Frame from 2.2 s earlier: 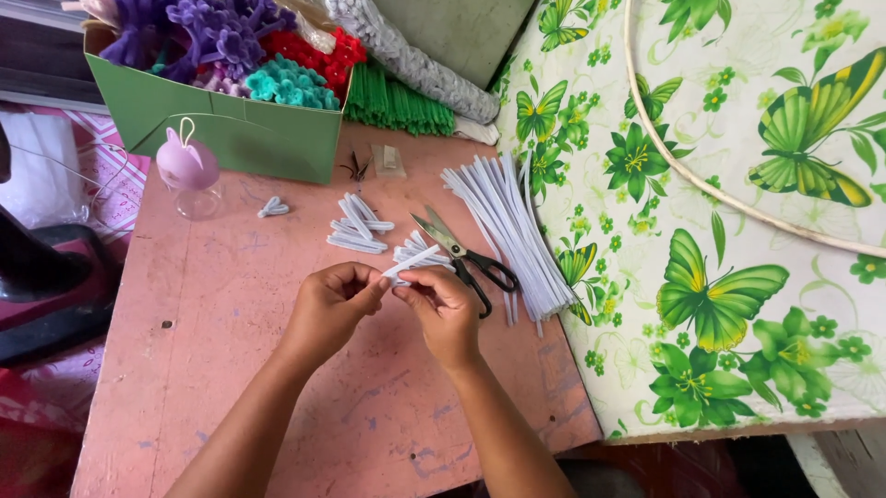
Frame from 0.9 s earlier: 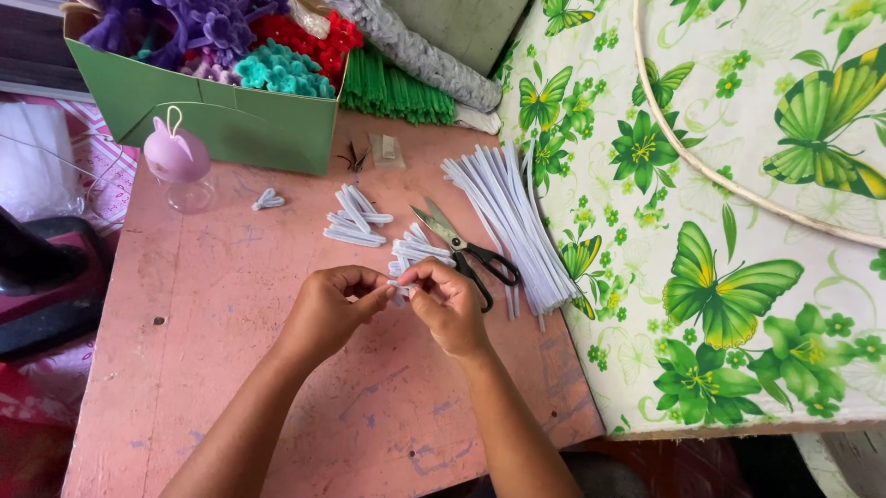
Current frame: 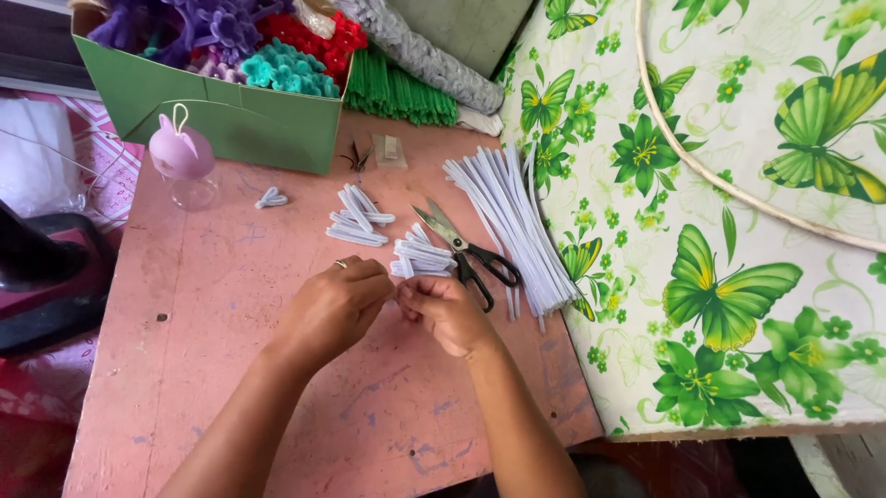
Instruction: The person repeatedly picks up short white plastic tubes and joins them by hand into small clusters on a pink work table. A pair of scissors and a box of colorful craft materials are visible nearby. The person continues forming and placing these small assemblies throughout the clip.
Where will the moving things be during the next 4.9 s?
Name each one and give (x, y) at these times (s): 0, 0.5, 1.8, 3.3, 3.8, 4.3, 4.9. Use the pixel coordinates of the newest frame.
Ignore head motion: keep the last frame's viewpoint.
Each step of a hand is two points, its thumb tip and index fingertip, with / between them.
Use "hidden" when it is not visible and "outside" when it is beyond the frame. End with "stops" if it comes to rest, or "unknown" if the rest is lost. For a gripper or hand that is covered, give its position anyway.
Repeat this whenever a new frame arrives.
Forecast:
short white pipe cleaner piece: (396, 284) (386, 294) (393, 262) (389, 269) (360, 259) (252, 209) (252, 209)
left hand: (378, 293)/(380, 302) (371, 285)/(372, 292) (387, 275)/(385, 272) (394, 275)/(393, 280) (359, 255)/(358, 257) (347, 248)/(340, 233) (370, 256)/(384, 256)
right hand: (399, 292)/(398, 296) (387, 283)/(384, 280) (388, 280)/(390, 270) (396, 283)/(397, 291) (386, 283)/(393, 267) (404, 271)/(406, 261) (394, 276)/(397, 261)

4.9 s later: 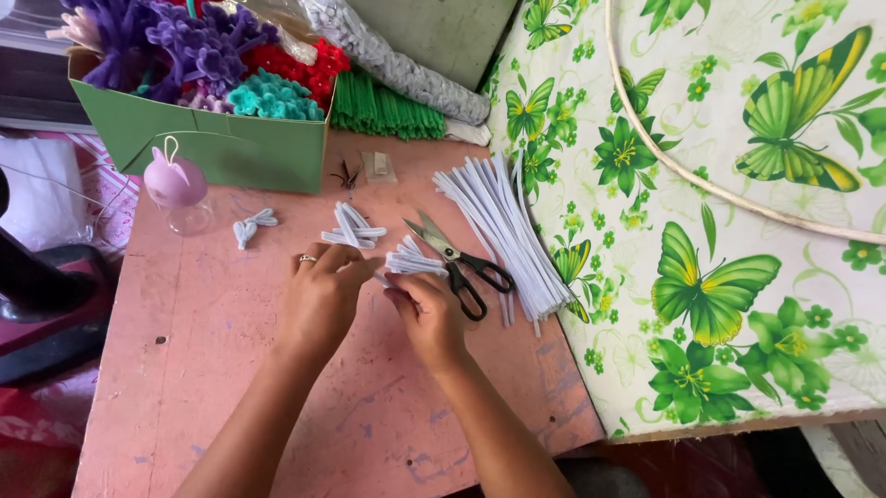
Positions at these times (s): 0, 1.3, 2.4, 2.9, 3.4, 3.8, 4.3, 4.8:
short white pipe cleaner piece: (381, 277) (388, 262) (402, 281) (409, 278) (406, 273) (407, 271) (396, 270) (405, 272)
left hand: (360, 271)/(374, 270) (379, 292)/(382, 297) (378, 300)/(377, 310) (380, 294)/(380, 294) (378, 290)/(379, 304) (382, 294)/(377, 294) (378, 285)/(376, 295) (384, 289)/(381, 296)
right hand: (384, 289)/(386, 274) (428, 268)/(429, 263) (383, 303)/(386, 293) (381, 292)/(384, 303) (385, 294)/(382, 286) (393, 288)/(393, 294) (382, 297)/(392, 277) (388, 293)/(392, 285)

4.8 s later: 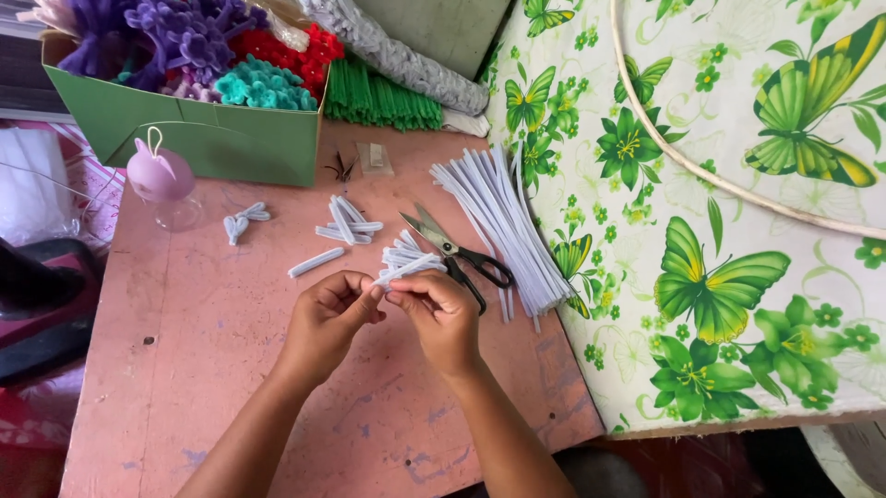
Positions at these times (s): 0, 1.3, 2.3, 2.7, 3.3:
short white pipe cleaner piece: (404, 270) (382, 293) (376, 303) (387, 296) (378, 293)
left hand: (382, 287)/(379, 294) (376, 295)/(371, 298) (363, 297)/(365, 302) (378, 299)/(379, 296) (371, 290)/(370, 298)
right hand: (386, 291)/(391, 283) (398, 290)/(386, 274) (379, 298)/(373, 289) (387, 302)/(389, 299) (376, 296)/(379, 282)

